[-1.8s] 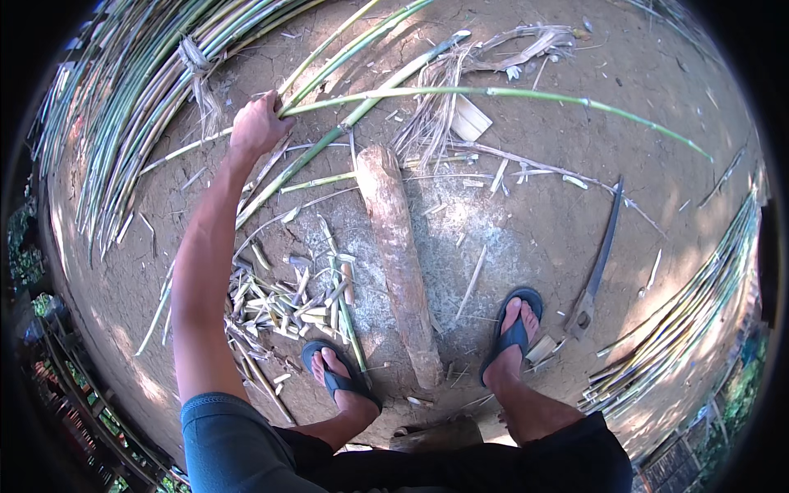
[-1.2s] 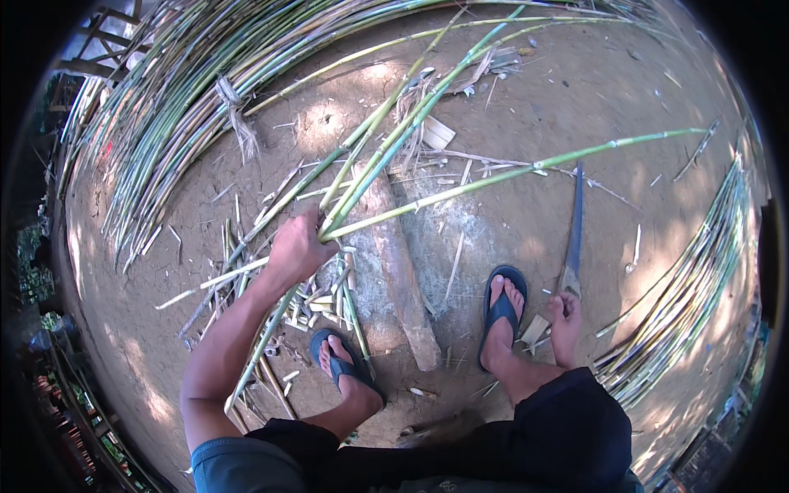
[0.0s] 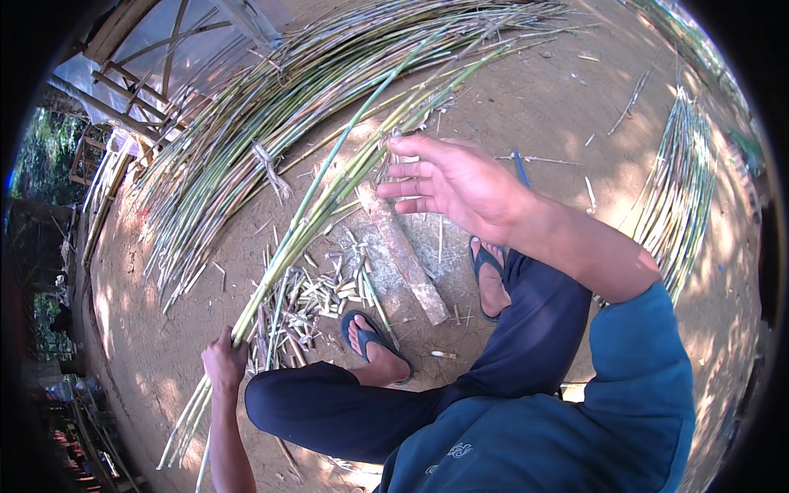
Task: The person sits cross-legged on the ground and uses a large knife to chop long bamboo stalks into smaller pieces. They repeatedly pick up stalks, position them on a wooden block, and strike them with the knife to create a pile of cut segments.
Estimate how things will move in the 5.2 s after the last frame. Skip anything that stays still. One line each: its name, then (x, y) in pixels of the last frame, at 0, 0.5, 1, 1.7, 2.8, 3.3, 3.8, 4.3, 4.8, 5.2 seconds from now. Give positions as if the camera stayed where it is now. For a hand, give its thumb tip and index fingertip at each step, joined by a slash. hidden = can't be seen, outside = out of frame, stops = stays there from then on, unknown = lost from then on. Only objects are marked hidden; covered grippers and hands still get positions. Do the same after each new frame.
hand saw with wooden handle: (520, 169) (520, 169) (520, 169) (520, 169) (531, 208) (543, 208) (585, 269) (413, 292) (414, 292) (421, 303)
thick pale green bamboo stalk: (323, 179) (421, 127) (419, 166) (422, 186) (460, 212) (460, 213) (472, 204) (473, 193) (463, 200) (457, 204)
thin green bamboo stalk: (339, 191) (424, 125) (426, 147) (422, 158) stops
yellow-green bamboo stalk: (335, 189) (427, 116) (424, 137) (409, 155) stops
curved green bamboo stalk: (338, 196) (427, 123) (420, 139) (404, 151) stops
left hand: (241, 342)/(233, 336) (404, 152)/(398, 145) (422, 179)/(406, 155) (357, 237)/(355, 230) (374, 282)/(369, 273) (376, 286)/(368, 290) (381, 270)/(383, 281) (374, 266)/(378, 277) stops
right hand: (399, 142)/(390, 150) (594, 122)/(574, 103) (625, 149)/(605, 114) (534, 136)/(533, 127) (547, 272)/(551, 274) (581, 272)/(585, 274) (607, 316)/(596, 299) (444, 324)/(452, 341) stops

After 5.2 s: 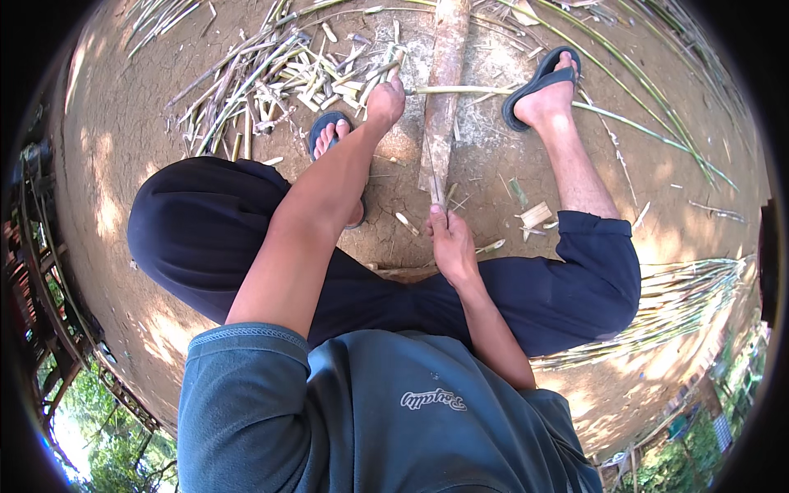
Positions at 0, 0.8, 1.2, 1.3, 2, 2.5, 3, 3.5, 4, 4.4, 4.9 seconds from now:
hand saw with wooden handle: (430, 160) (434, 149) (430, 153) (429, 137) (425, 109) (421, 101) (430, 123) (424, 109) (426, 110) (493, 136) (478, 127)
thick pale green bamboo stalk: (542, 97) (543, 97) (541, 96) (543, 98) (543, 99) (537, 95) (540, 95) (540, 96) (543, 96) (578, 105) (567, 106)
left hand: (396, 76)/(392, 94) (398, 79)/(399, 95) (399, 82)/(399, 100) (404, 84)/(402, 101) (403, 86)/(402, 103) (402, 87)/(403, 105) (401, 87)/(401, 106) (402, 86)/(400, 103) (402, 82)/(399, 99) (401, 79)/(399, 95) (414, 71)/(407, 63)
right hand: (434, 205)/(431, 228) (448, 205)/(451, 243) (442, 217)/(443, 253) (439, 184)/(441, 222) (432, 147)/(437, 186) (433, 138)/(437, 177) (445, 162)/(452, 200) (441, 151)/(445, 188) (442, 153)/(448, 189) (494, 208)/(488, 241) (478, 214)/(469, 247)

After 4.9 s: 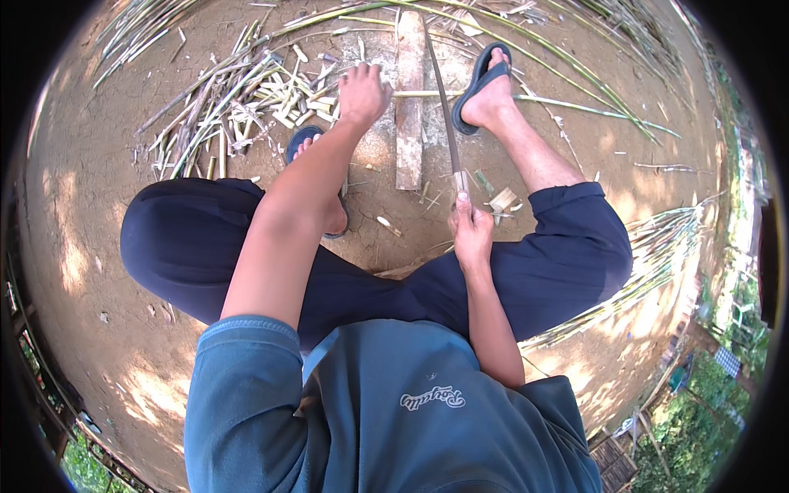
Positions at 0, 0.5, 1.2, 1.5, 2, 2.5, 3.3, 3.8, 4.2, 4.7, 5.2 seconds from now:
hand saw with wooden handle: (448, 123) (416, 135) (396, 131) (400, 144) (402, 150) (401, 147) (385, 90) (395, 117) (394, 114) stops
left hand: (383, 83)/(375, 77) (329, 114)/(313, 112) (363, 106)/(355, 108) stops
right hand: (463, 194)/(459, 227) (441, 195)/(444, 226) (413, 180)/(417, 210) (421, 200)/(422, 238) (422, 208)/(424, 245) (422, 204)/(427, 236) (400, 129)/(404, 159) (412, 161)/(415, 193) (412, 159)/(416, 189) (404, 151)/(406, 182) (405, 152)/(408, 186)

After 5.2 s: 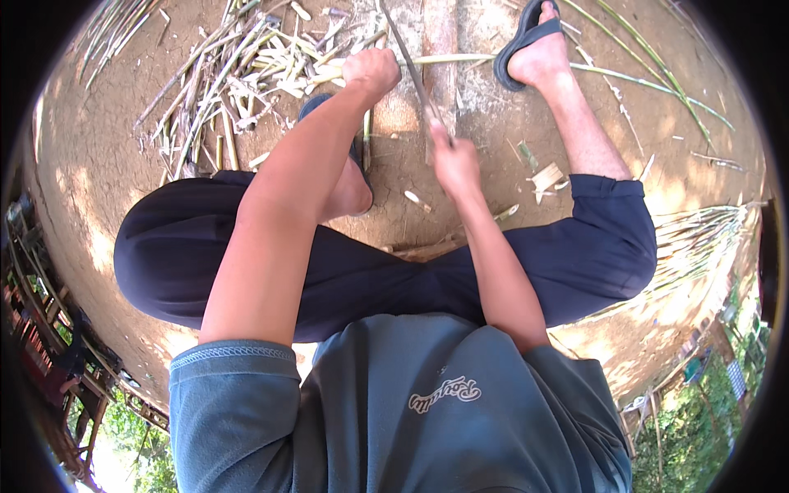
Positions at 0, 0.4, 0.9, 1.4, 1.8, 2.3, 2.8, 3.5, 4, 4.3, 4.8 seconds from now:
hand saw with wooden handle: (413, 74) (429, 115) (411, 61) (447, 105) (570, 192) (684, 199) (699, 313) (635, 334) (622, 351) (628, 337) (702, 388)
thick pale green bamboo stalk: (571, 65) (571, 64) (574, 65) (583, 66) (662, 102) (709, 186) (652, 298) hidden hidden hidden hidden
thin green bamboo stalk: (594, 22) (594, 22) (594, 22) (594, 22) (594, 22) (594, 22) (594, 22) (594, 22) (594, 22) outside (581, 92)
left hand: (387, 63)/(381, 66) (385, 61)/(377, 68) (385, 57)/(379, 60) (382, 46)/(372, 24) (453, 51)/(430, 39) (554, 102)/(517, 96) (612, 296)/(596, 287) outside outside outside (362, 58)/(353, 48)
right hand: (435, 125)/(438, 164) (447, 165)/(449, 202) (429, 112)/(431, 152) (465, 200)/(466, 221) (545, 233)/(530, 248) (628, 181)/(625, 182) (659, 281)/(656, 288) (603, 319)/(593, 332) (595, 335)/(585, 346) (597, 323)/(588, 330) (652, 381)/(652, 357)

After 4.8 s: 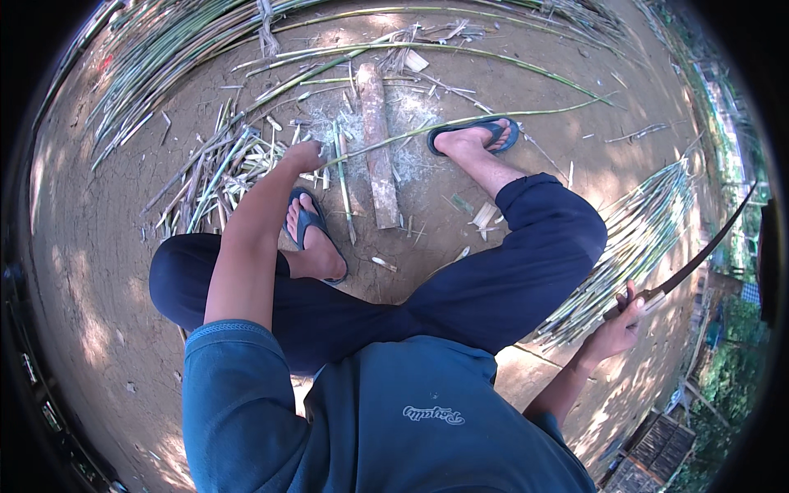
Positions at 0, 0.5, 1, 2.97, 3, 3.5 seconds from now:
hand saw with wooden handle: (690, 265) (401, 163) (369, 192) (364, 165) (363, 165) (375, 193)
thin green bamboo stalk: (462, 122) (438, 123) (437, 123) stops
left hand: (325, 159)/(318, 153) (335, 175)/(324, 172) (346, 169)/(333, 169) (335, 153)/(334, 156) (334, 151)/(334, 155) (337, 159)/(332, 163)
right hand: (640, 297)/(630, 286) (419, 218)/(426, 241) (384, 226)/(400, 253) (382, 204)/(397, 229) (381, 202)/(394, 227) (393, 235)/(404, 258)

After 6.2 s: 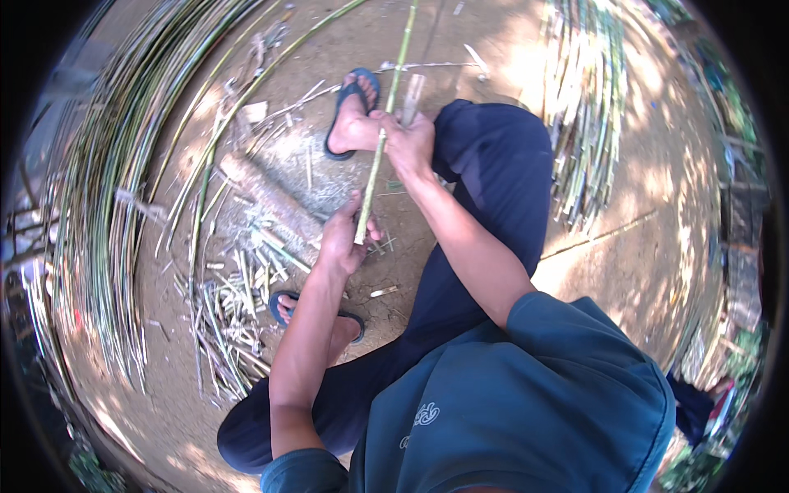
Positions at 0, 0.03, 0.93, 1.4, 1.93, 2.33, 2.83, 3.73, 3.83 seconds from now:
hand saw with wooden handle: (422, 64) (425, 59) (646, 133) (627, 193) (629, 162) (621, 100) (311, 200) (309, 283) (314, 285)
yellow-green bamboo stalk: (269, 71) (269, 71) (269, 71) (269, 71) (275, 67) (312, 119) (315, 141) (299, 151) (298, 151)
left hand: (355, 191)/(369, 204) (351, 192)/(365, 204) (213, 229)/(215, 232) (185, 217)/(175, 214) (209, 202)/(204, 206) (258, 253)/(250, 247) (278, 257)/(272, 254) (277, 267)/(270, 269) (277, 266)/(270, 269)
right hand: (377, 114)/(387, 123) (386, 107)/(396, 116) (632, 153)/(643, 169) (602, 211)/(613, 236) (602, 179)/(600, 194) (595, 156)/(585, 153) (379, 252)/(399, 268) (340, 298)/(374, 307) (345, 300)/(380, 311)

